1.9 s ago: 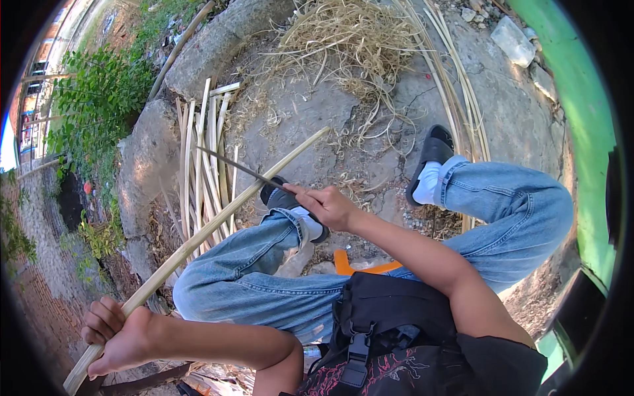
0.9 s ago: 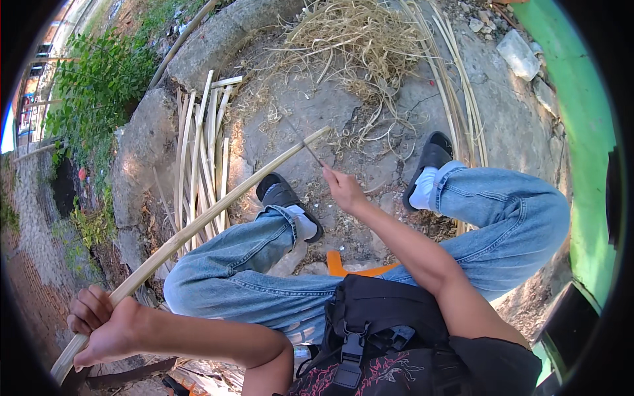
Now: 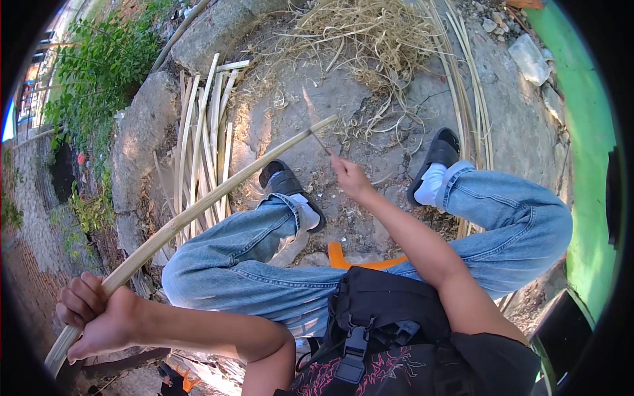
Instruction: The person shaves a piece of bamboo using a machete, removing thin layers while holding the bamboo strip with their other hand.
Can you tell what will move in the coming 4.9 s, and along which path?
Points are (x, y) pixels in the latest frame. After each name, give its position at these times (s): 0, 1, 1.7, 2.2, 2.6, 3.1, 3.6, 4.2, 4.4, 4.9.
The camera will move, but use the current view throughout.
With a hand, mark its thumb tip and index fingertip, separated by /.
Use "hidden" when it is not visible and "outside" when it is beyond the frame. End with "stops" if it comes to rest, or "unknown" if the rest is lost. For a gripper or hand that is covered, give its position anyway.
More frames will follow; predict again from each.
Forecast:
long pale bamboo strip: (198, 208) (190, 216) (185, 224) (190, 217) (186, 218) (183, 222) (183, 228) (193, 217) stops
dark-bladed machete: (317, 140) (297, 129) (301, 140) (273, 140) (317, 136) (249, 150) (324, 139) (282, 149) (310, 151) (327, 142)
left hand: (71, 363)/(81, 318) (84, 376)/(92, 339) (83, 379)/(93, 339) (79, 384)/(92, 344) (77, 377)/(87, 334) (56, 357)/(79, 341) (60, 340)/(82, 332) (62, 357)/(86, 345) stops
right hand: (334, 158)/(331, 153) (325, 153)/(321, 146) (320, 158)/(319, 151) (309, 162)/(307, 153) (329, 149)/(331, 144) (310, 184)/(300, 169) (337, 162)/(336, 151) (319, 189)/(319, 169) (326, 179)/(327, 174) (341, 179)/(340, 172)

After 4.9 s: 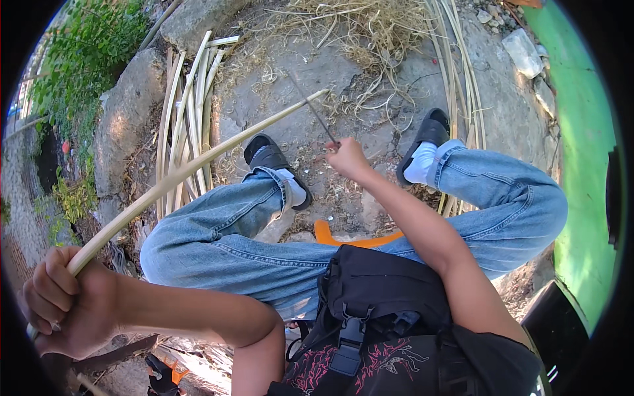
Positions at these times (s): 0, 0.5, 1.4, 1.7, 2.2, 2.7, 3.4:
dark-bladed machete: (317, 115) (299, 117) (311, 118) (274, 112) (343, 129) (328, 130) (329, 130)
right hand: (331, 153)/(330, 146) (324, 154)/(321, 147) (327, 154)/(321, 148) (310, 157)/(307, 151) (346, 147)/(348, 146) (332, 144)/(336, 145) (334, 147)/(333, 149)

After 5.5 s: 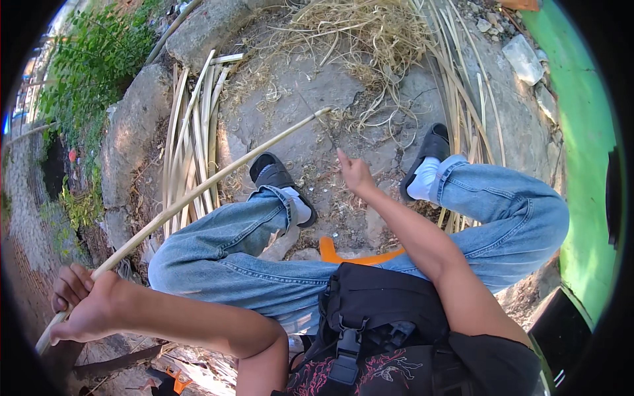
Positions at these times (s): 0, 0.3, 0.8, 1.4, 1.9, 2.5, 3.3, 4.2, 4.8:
long pale bamboo strip: (182, 203) (180, 210) (176, 208) (181, 206) (176, 208) (178, 209) (177, 216) (181, 216) (183, 214)
dark-bladed machete: (323, 127) (334, 142) (292, 131) (341, 142) (274, 131) (336, 142) (306, 129) (337, 140) (349, 148)
right hand: (329, 151)/(339, 173) (337, 149)/(349, 170) (317, 144)/(333, 169) (338, 142)/(350, 163) (309, 153)/(324, 170) (339, 150)/(352, 172) (325, 160)/(335, 178) (345, 162)/(354, 181) (356, 169)/(363, 187)

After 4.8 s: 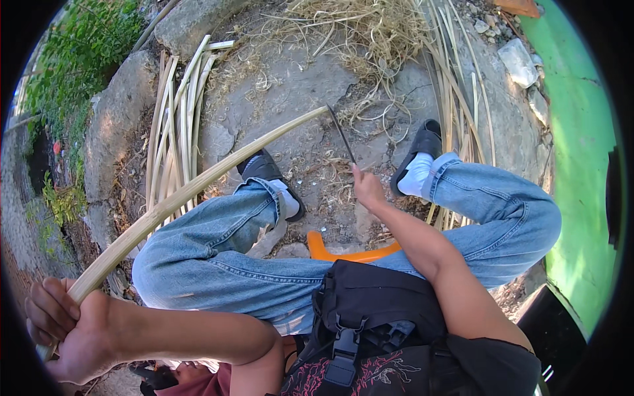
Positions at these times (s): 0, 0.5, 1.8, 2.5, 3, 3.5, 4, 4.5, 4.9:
long pale bamboo strip: (171, 205) (161, 202) (158, 198) (177, 190) (171, 197) (171, 197) (182, 196) (172, 190) (170, 195)
dark-bladed machete: (344, 140) (302, 115) (310, 124) (325, 129) (309, 124) (301, 116) (279, 114) (318, 120) (338, 134)
right hand: (351, 161)/(356, 180) (329, 146)/(340, 166) (335, 146)/(354, 174) (338, 143)/(344, 170) (327, 142)/(337, 168) (321, 137)/(330, 164) (318, 145)/(329, 168) (328, 138)/(336, 164) (342, 139)/(348, 165)

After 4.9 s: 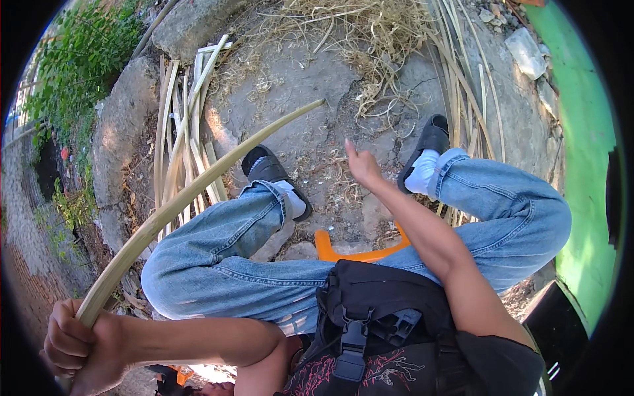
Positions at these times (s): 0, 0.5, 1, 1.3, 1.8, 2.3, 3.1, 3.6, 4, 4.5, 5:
long pale bamboo strip: (172, 208) (168, 209) (164, 214) (159, 218) (128, 238) (87, 290) (92, 390) outside outside outside outside
dark-bladed machete: (343, 134) (282, 119) (249, 141) (333, 148) (340, 130) (297, 118) (262, 141) (217, 255) (232, 252) (206, 268) (215, 239)
right hand: (347, 138)/(354, 165) (318, 147)/(330, 173) (275, 195)/(307, 197) (331, 168)/(342, 173) (338, 150)/(357, 163) (336, 166)/(356, 192) (325, 195)/(344, 211) (301, 293)/(329, 278) (294, 282)/(315, 276) (292, 304)/(322, 290) (296, 273)/(318, 273)

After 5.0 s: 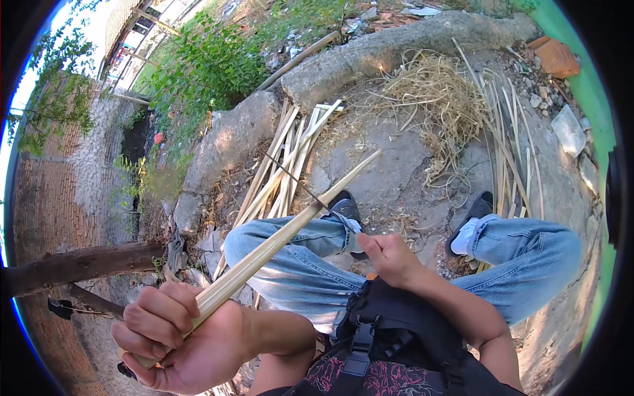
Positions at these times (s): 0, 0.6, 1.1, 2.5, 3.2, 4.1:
long pale bamboo strip: (271, 247) (278, 245) (272, 240) (281, 221) (254, 223) (239, 235)
dark-bladed machete: (317, 199) (331, 187) (317, 200) (333, 182) (327, 177) (325, 182)
left hand: (132, 357)/(165, 355) (139, 362)/(170, 357) (110, 330)/(144, 333) (86, 313)/(126, 322) (95, 291)/(125, 300) (96, 308)/(132, 310)
right hand: (359, 234)/(370, 256) (364, 225)/(374, 249) (357, 239)/(367, 259) (363, 228)/(378, 246) (355, 214)/(367, 234) (363, 219)/(380, 241)

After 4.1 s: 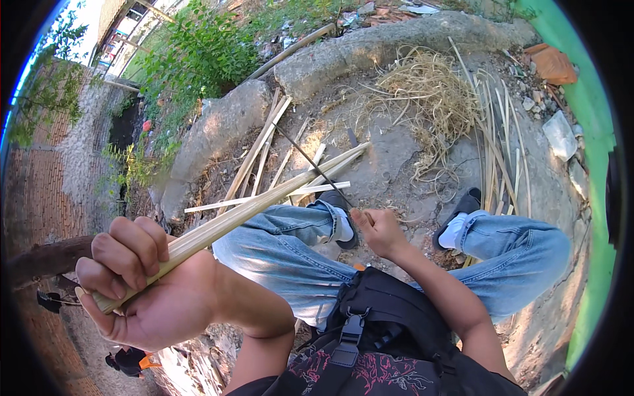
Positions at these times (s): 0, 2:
dark-bladed machete: (317, 169) (301, 190)
left hand: (85, 294)/(122, 296) (115, 294)/(137, 308)
right hand: (354, 208)/(370, 231) (333, 231)/(353, 246)

